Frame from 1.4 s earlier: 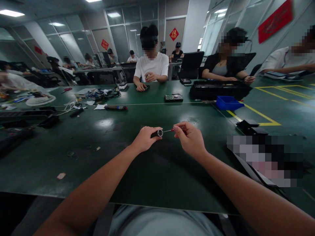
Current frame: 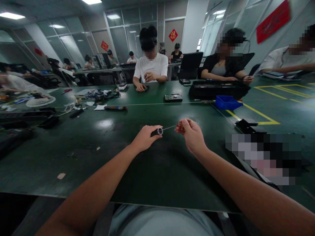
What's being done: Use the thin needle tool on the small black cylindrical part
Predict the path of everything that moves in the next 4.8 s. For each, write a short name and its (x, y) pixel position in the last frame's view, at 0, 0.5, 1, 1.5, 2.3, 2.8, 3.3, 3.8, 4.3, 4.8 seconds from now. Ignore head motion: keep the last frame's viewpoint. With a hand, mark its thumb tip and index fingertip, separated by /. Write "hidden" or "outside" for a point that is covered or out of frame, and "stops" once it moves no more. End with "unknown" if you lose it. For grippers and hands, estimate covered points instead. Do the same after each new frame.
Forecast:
right hand: (182, 119)/(179, 123) (173, 124)/(178, 131) (175, 123)/(172, 129) (176, 125)/(173, 128) (182, 120)/(179, 124) (177, 123)/(175, 126) (173, 127)/(172, 129) (176, 127)/(172, 124) (176, 125)/(172, 127) (180, 119)/(177, 125)

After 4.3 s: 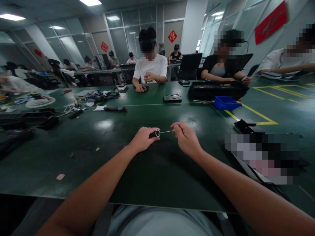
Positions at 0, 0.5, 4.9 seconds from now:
small black cylindrical part: (155, 134) (156, 131) (77, 122)
thin needle tool with red handle: (170, 131) (171, 130) (173, 125)
left hand: (159, 138)/(161, 130) (159, 135)/(161, 127) (75, 119)/(78, 115)
right hand: (175, 126)/(171, 127) (179, 120)/(176, 126) (178, 121)/(175, 123)

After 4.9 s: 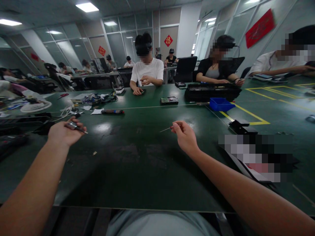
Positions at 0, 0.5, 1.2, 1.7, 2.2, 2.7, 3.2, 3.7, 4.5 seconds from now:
small black cylindrical part: (74, 127) (144, 131) (154, 139) (152, 136) stops
thin needle tool with red handle: (169, 128) (169, 128) (172, 133) (168, 129) (168, 130) (166, 131) stops
left hand: (71, 123)/(74, 119) (144, 129)/(148, 123) (155, 143)/(160, 137) (155, 139)/(157, 131) stops
right hand: (174, 123)/(172, 125) (175, 124)/(172, 125) (175, 123)/(174, 130) (176, 123)/(173, 124) (173, 125)/(170, 126) (168, 128)/(170, 133) (169, 127)/(167, 133) (168, 131)/(165, 130) (172, 129)/(167, 129)

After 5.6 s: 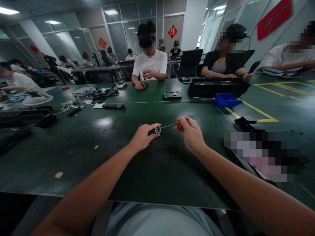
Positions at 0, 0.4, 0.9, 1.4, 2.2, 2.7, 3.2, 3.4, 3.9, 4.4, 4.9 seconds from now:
thin needle tool with red handle: (172, 124) (170, 126) (168, 129) (169, 129) (172, 127) (170, 128) (170, 129) (169, 126) (171, 126) (169, 128) (169, 129)
right hand: (180, 117)/(178, 121) (174, 121)/(173, 124) (170, 127)/(168, 128) (173, 124)/(169, 125) (179, 117)/(176, 122) (171, 123)/(172, 129) (173, 124)/(171, 127) (175, 121)/(172, 123) (179, 117)/(176, 122) (172, 122)/(172, 128) (174, 123)/(171, 126)

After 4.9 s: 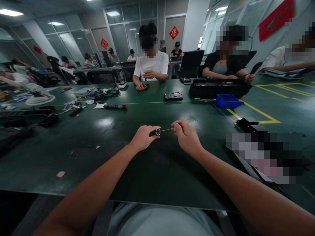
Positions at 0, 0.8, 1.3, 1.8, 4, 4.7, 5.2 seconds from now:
small black cylindrical part: (156, 132) (154, 129) (164, 134) (158, 127) hidden hidden (61, 121)
thin needle tool with red handle: (170, 129) (174, 125) (178, 120) (178, 121) (173, 126) stops
small round metal insert: hidden (169, 137) (170, 137) (160, 126) hidden hidden hidden
left hand: (159, 136)/(161, 128) (157, 133)/(158, 127) (170, 137)/(168, 134) (163, 130)/(162, 128) unknown
right hand: (175, 123)/(171, 126) (184, 117)/(181, 121) (192, 113)/(188, 117) (191, 113)/(187, 117) (183, 117)/(180, 121) stops

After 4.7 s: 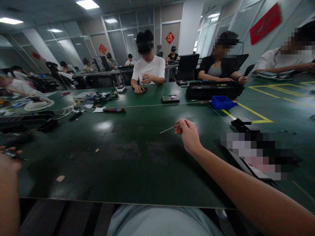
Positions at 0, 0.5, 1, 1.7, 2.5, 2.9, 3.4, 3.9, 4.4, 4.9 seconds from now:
small black cylindrical part: hidden (62, 126) (143, 127) (154, 136) (153, 132) (153, 132) (153, 133) stops
right hand: (179, 119)/(177, 123) (179, 119)/(176, 123) (181, 118)/(178, 123) (177, 120)/(176, 127) (174, 122)/(172, 123) (173, 122)/(173, 129) (168, 127)/(171, 131) (171, 126)/(167, 124) (171, 126)/(171, 127) (177, 120)/(175, 126)

